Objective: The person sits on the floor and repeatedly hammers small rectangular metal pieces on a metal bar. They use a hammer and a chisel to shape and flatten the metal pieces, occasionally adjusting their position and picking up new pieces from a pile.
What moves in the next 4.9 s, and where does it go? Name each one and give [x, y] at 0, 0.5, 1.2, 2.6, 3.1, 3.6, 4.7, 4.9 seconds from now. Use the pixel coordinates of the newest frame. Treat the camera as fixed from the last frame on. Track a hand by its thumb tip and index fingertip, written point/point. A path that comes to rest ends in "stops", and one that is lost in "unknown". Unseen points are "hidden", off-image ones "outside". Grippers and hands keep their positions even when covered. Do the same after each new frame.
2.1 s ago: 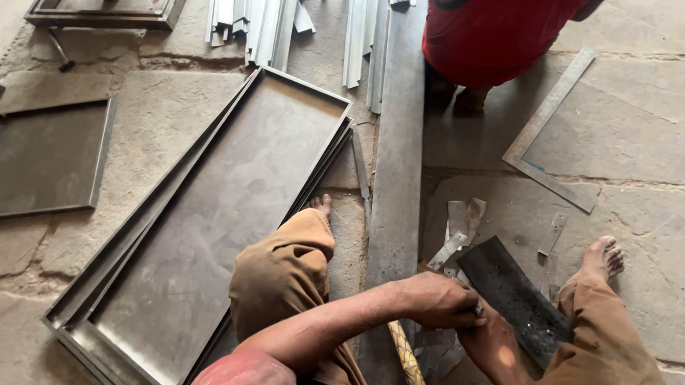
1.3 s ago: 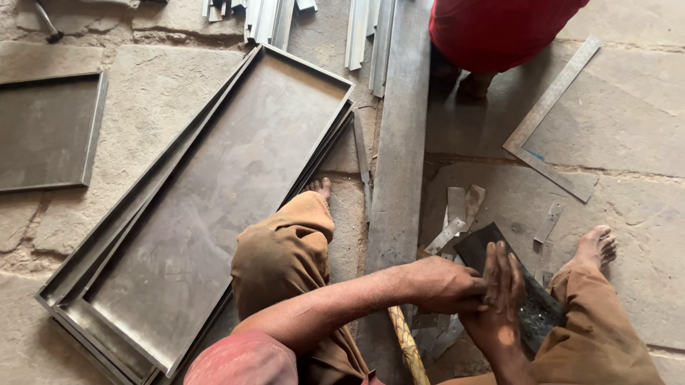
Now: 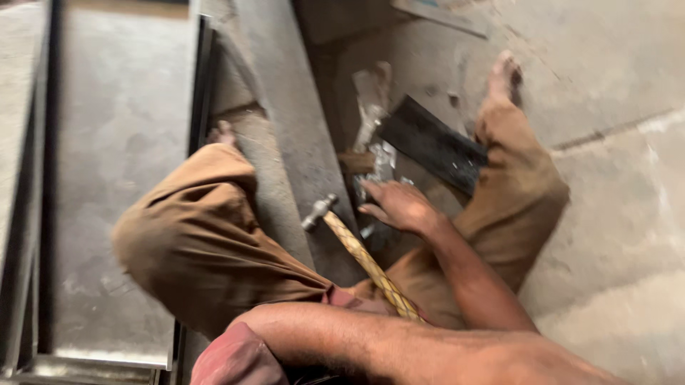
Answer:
wooden mallet: [355, 163] [355, 163] [355, 163] [347, 128] [388, 115] [416, 232] [430, 211] [430, 211]
left hand: outside/[527, 380] [548, 375]/[549, 341] [296, 132]/[274, 130] [309, 129]/[287, 125] [315, 132]/[293, 128] [323, 140]/[313, 137] [369, 163]/[365, 154] [365, 158]/[361, 150]
right hand: [363, 209]/[366, 181] [375, 195]/[378, 167] [362, 140]/[363, 120] [367, 152]/[362, 128] [406, 134]/[409, 114] [423, 221]/[415, 217] [378, 163]/[381, 160] [369, 147]/[370, 137]

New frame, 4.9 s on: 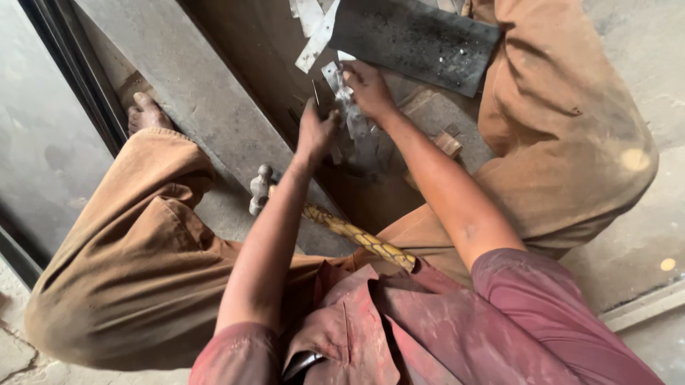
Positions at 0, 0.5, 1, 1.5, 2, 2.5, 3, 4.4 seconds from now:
wooden mallet: [441, 152] [441, 152] [429, 166] [395, 187] [375, 89] [435, 257] [448, 89] [605, 87]
small metal strip with holes: [317, 96] [291, 66] [302, 158] [234, 207] [207, 147] [193, 156] [181, 157] [407, 172]
left hand: [337, 110]/[329, 97] [322, 102]/[317, 90] [299, 97]/[323, 99] [263, 91]/[253, 69] [219, 111]/[174, 99] [225, 111]/[192, 87] [227, 107]/[182, 87] [324, 92]/[321, 87]
right hand: [340, 83]/[337, 65] [355, 70]/[362, 52] [455, 157]/[455, 150] [411, 184]/[404, 156] [385, 148]/[393, 104] [440, 139]/[447, 108] [447, 87]/[430, 84] [503, 96]/[509, 108]

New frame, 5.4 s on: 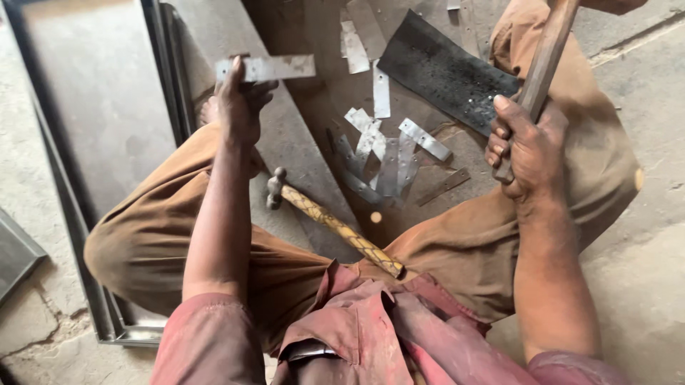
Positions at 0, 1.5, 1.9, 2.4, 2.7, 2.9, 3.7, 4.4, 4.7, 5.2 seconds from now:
wooden mallet: [548, 59] [539, 129] [566, 57] [413, 70] [476, 57] [596, 41] [579, 42] [457, 85] [415, 75] [413, 86]
small metal strip with holes: [268, 68] [282, 107] [275, 109] [277, 101] [322, 78] [351, 99] [447, 169] stops
small metal strip with holes: [381, 90] [381, 90] [381, 90] [381, 90] [381, 90] [381, 90] [384, 67] [360, 132] [334, 112] [277, 93]
left hand: [237, 65]/[242, 59] [282, 113]/[271, 100] [277, 115]/[261, 102] [277, 108]/[255, 97] [323, 89]/[305, 68] [396, 93]/[382, 87] [384, 97]/[384, 89] [313, 160]/[338, 124] [352, 127]/[352, 88] [272, 94]/[257, 96]
right hand: [500, 97]/[513, 105] [441, 118]/[445, 113] [506, 58]/[484, 80] [393, 103]/[391, 127] [447, 81]/[453, 92] [547, 45]/[561, 59] [524, 71]/[535, 78] [406, 123]/[423, 113] [369, 129]/[378, 124] [387, 119]/[403, 119]

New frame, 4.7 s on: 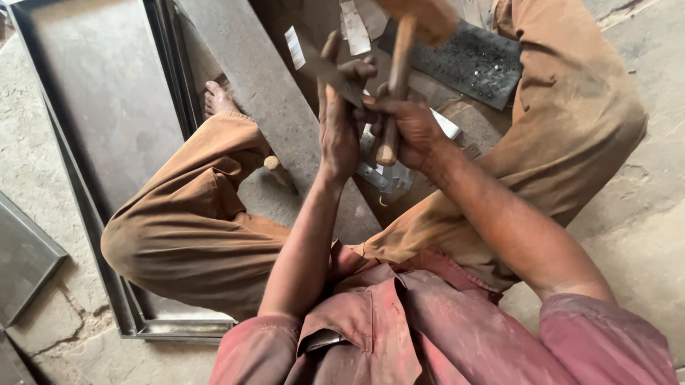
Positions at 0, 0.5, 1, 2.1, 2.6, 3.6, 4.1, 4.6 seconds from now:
wooden mallet: [409, 37] [408, 50] [478, 56] [408, 39] [477, 27] [544, 13] [518, 30] [505, 34]
small metal strip with holes: [326, 73] [274, 71] [279, 71] [269, 79] [321, 42] [455, 109] stops
small metal strip with holes: hidden hidden hidden hidden hidden [358, 61] [277, 76] [285, 79]
left hand: [348, 92]/[346, 54] [270, 76]/[256, 79] [282, 79]/[250, 73] [276, 84]/[247, 76] [323, 49]/[309, 30] [371, 52]/[362, 53] [259, 89]/[248, 76] [277, 88]/[215, 63]
right hand: [366, 97]/[375, 92] [384, 87]/[400, 86] [406, 71]/[418, 57] [379, 100]/[384, 108] [453, 45]/[464, 40] [502, 40]/[520, 34] [472, 67]/[491, 69] [451, 62]/[471, 69]

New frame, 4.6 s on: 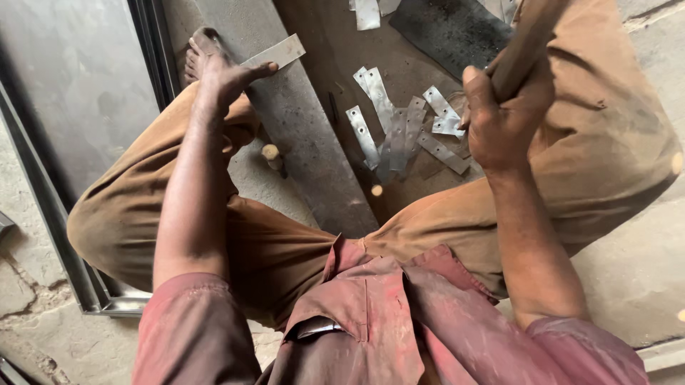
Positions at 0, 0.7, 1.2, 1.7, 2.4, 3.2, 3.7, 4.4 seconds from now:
wooden mallet: [529, 41] [535, 15] [476, 25] [563, 52] outside [552, 70] [595, 73] [351, 44]
small metal strip with holes: [274, 57] [270, 55] [270, 46] [361, 68] [463, 92] stops
small metal strip with holes: hidden hidden hidden hidden [408, 59] [281, 87] [287, 73] [271, 62]
left hand: [267, 69]/[197, 33] [275, 66]/[219, 39] [273, 62]/[213, 23] [375, 64]/[360, 38] [402, 71]/[401, 44] [269, 76]/[193, 37] [289, 72]/[205, 35] [282, 61]/[257, 49]
right hand: [467, 64]/[487, 74] [479, 33]/[498, 29] [433, 33]/[431, 53] [543, 7]/[559, 19] outside [496, 87]/[517, 90] [508, 73]/[524, 81] [373, 101]/[380, 82]

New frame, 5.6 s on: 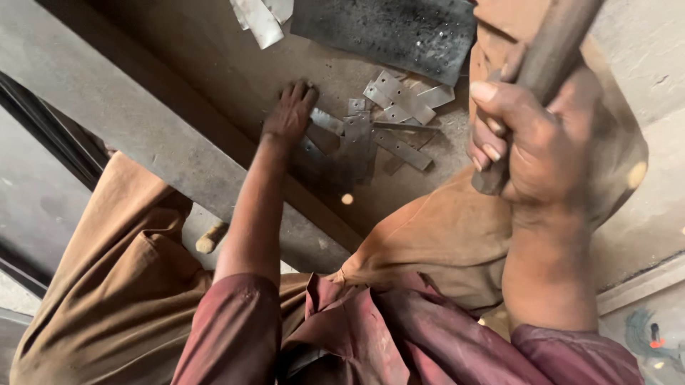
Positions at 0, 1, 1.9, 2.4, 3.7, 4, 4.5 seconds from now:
wooden mallet: [557, 48] [410, 117] [357, 61] [345, 74] [494, 105] [446, 88] [478, 128]
small metal strip with holes: [324, 121] [183, 127] [185, 133] [174, 127] [380, 139] stops
small metal strip with holes: [312, 152] [312, 152] [312, 152] [312, 152] [325, 126] [241, 86] [192, 115]
left hand: [308, 107]/[315, 88] [168, 102]/[84, 104] [184, 126]/[76, 96] [177, 127]/[110, 110] [337, 137]/[340, 120] [229, 97]/[216, 89] [180, 123]/[149, 123]
right hand: [486, 80]/[510, 76] [361, 132]/[387, 125] [323, 99]/[343, 113] [318, 119]/[326, 96] [475, 39]/[495, 55] [406, 78]/[429, 87] [411, 122]/[437, 126]

